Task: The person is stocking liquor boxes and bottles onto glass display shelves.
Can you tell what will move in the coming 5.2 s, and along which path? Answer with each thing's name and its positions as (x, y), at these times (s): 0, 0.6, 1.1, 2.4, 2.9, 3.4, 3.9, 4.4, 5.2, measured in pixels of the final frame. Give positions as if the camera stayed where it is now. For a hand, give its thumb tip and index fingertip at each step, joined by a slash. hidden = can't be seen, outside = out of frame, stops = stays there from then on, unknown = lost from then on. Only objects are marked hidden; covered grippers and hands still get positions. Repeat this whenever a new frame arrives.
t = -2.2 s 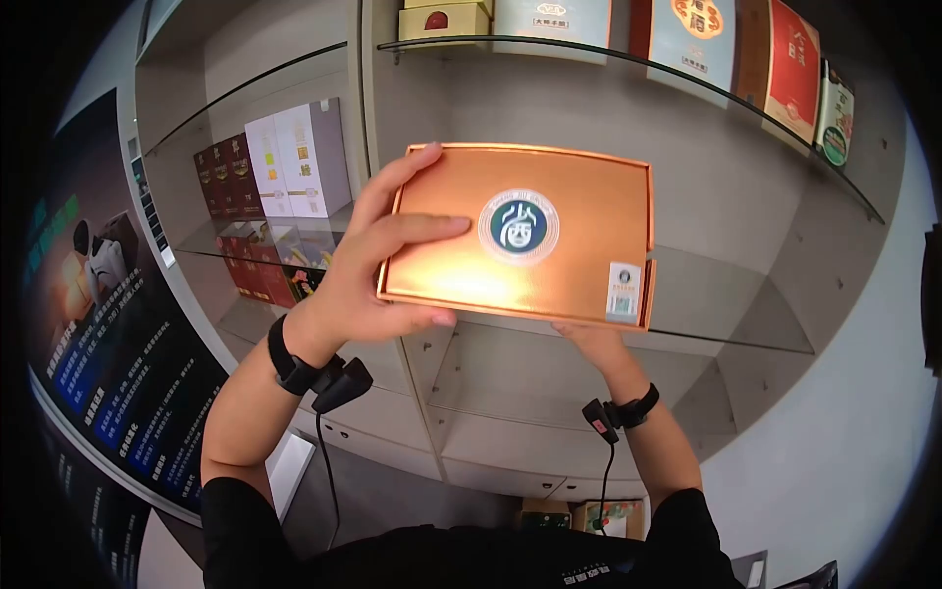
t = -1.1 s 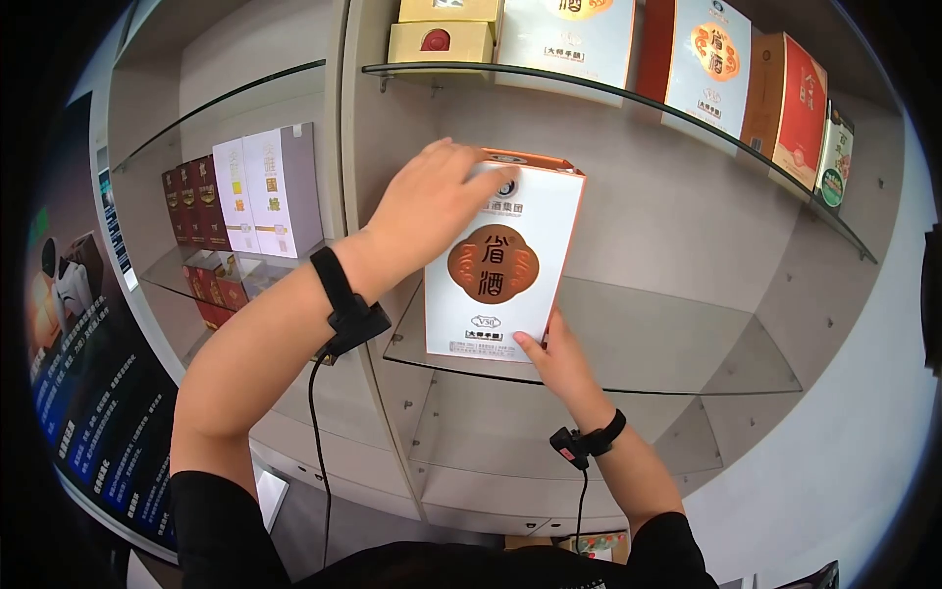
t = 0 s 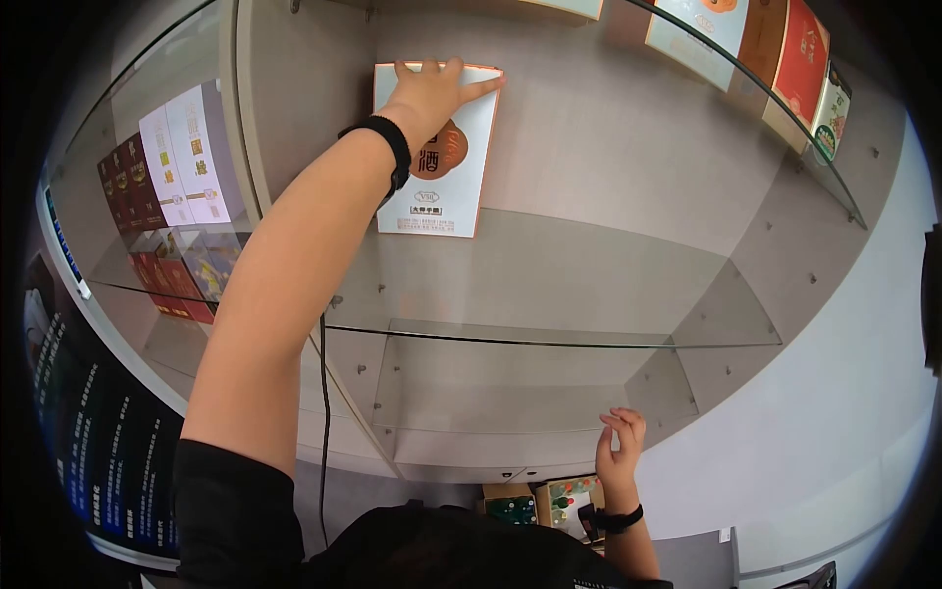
white and orange liquor box: (436, 150) (418, 143) (420, 130) stops
white and orange liquor box: hidden hidden hidden (556, 575) (556, 575) (556, 575) (561, 570) (569, 575) outside
left hand: (426, 121)/(497, 82) (401, 110)/(485, 75) (465, 149)/(501, 131) (540, 539)/(542, 539) (576, 584)/(590, 587) (555, 578)/outside (556, 574)/outside (564, 573)/(565, 588) outside
right hand: (607, 433)/(602, 422) (618, 481)/(615, 473) (610, 500)/(605, 494) outside outside outside outside outside outside

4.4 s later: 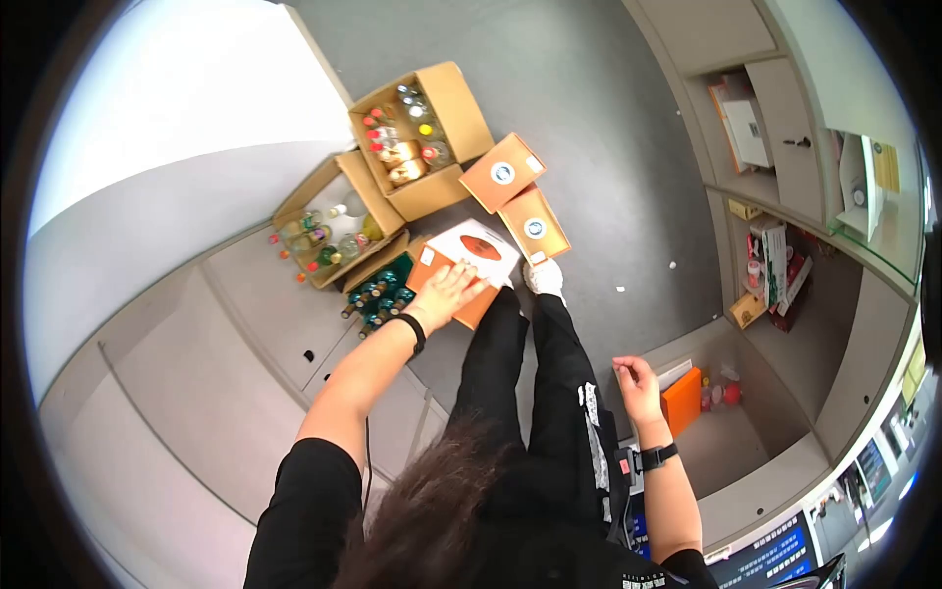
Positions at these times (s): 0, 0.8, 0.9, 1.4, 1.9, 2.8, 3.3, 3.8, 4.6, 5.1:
white and orange liquor box: (462, 272) (426, 474) (416, 514) (361, 582) outside outside outside outside outside outside
left hand: (456, 300)/(486, 281) outside outside outside outside unknown
right hand: (621, 367)/(615, 361) (506, 349)/(491, 353) (476, 389)/(466, 387) (352, 529)/(356, 505) unknown

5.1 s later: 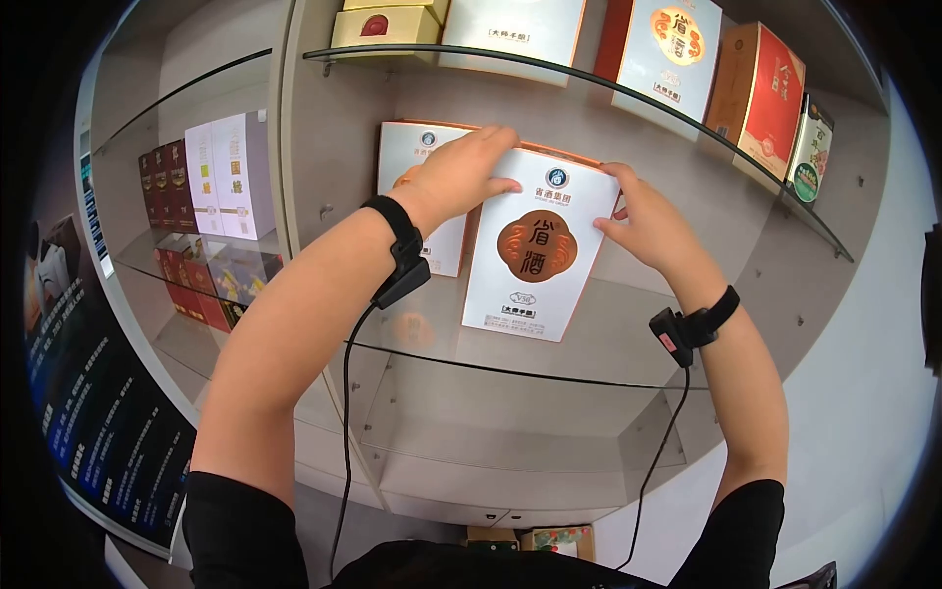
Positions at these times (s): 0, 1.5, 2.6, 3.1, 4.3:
white and orange liquor box: (537, 243) (530, 210) (548, 187) stops
left hand: (517, 185)/(510, 147) (500, 168)/(507, 135) (617, 346)/(640, 331) (587, 538)/(589, 539) outside
right hand: (601, 224)/(609, 169) (572, 201)/(585, 154) (641, 509)/(642, 504) outside outside

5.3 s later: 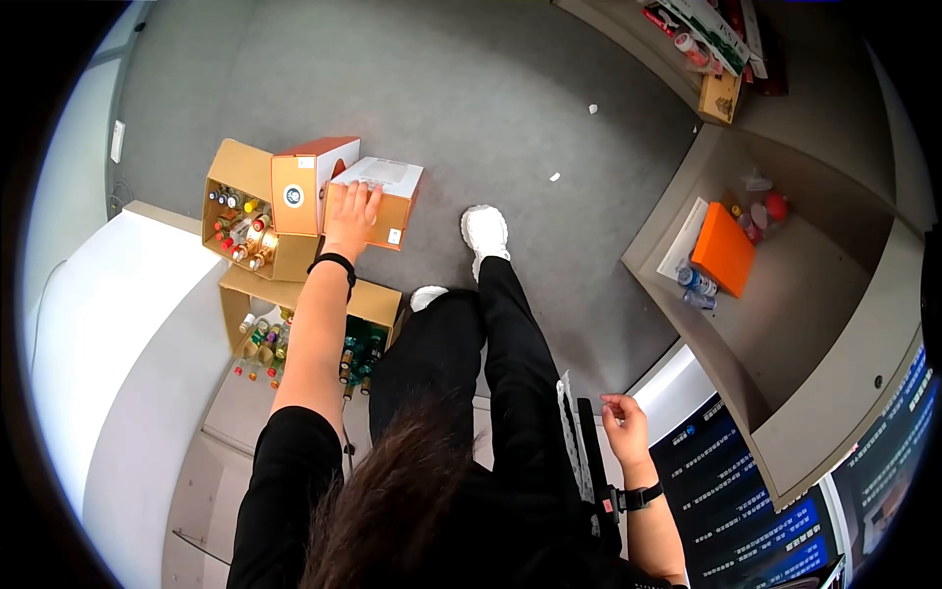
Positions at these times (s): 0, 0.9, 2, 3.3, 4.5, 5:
white and orange liquor box: (374, 200) (378, 449) outside hidden outside outside
left hand: (369, 224)/(380, 189) (370, 537)/(310, 515) outside outside outside unknown
right hand: (607, 406)/(606, 395) (461, 477)/(392, 449) outside unknown

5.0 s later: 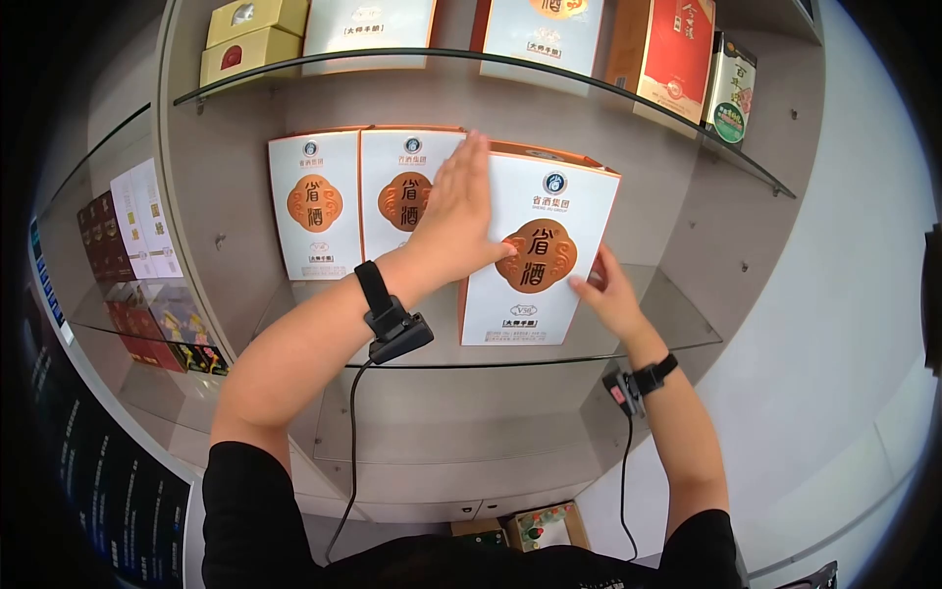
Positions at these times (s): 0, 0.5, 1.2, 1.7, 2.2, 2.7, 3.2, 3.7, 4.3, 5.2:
white and orange liquor box: (536, 247) (535, 244) (525, 221) (511, 212) (542, 189) stops
left hand: (511, 243)/(491, 137) (542, 210)/(582, 189) (524, 184)/(556, 166) (502, 181)/(544, 161) (467, 122)/(504, 109) (663, 359)/(690, 349) (606, 576)/(609, 578) (534, 578)/(535, 580) (521, 577)/(523, 581) outside/(599, 581)
right hand: (574, 279)/(587, 238) (634, 442)/(638, 422) (643, 529)/(645, 518) (630, 569)/(631, 563) outside outside outside outside outside outside

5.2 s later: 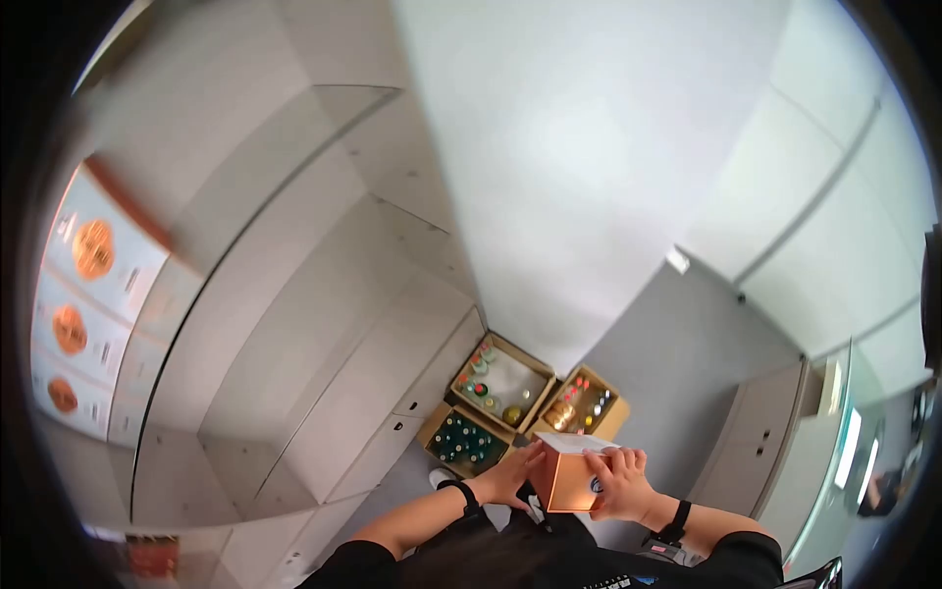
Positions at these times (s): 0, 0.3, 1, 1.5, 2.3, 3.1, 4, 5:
white and orange liquor box: (574, 471) (532, 460) (329, 492) (226, 446) (134, 318) (145, 281) (148, 228) (165, 196)
left hand: (527, 506)/(540, 448) (512, 486)/(493, 424) (357, 501)/(262, 512) (281, 452)/(164, 464) (215, 382)/(105, 351) (159, 310)/(107, 276) (182, 352)/(153, 309) (198, 430)/(193, 426)
right hand: (593, 512)/(586, 456) (554, 499)/(516, 446) (443, 575)/(270, 581) (313, 515)/(122, 501) (155, 356)/(67, 328) (155, 288)/(62, 271) (166, 213)/(103, 175) (163, 192)/(111, 164)

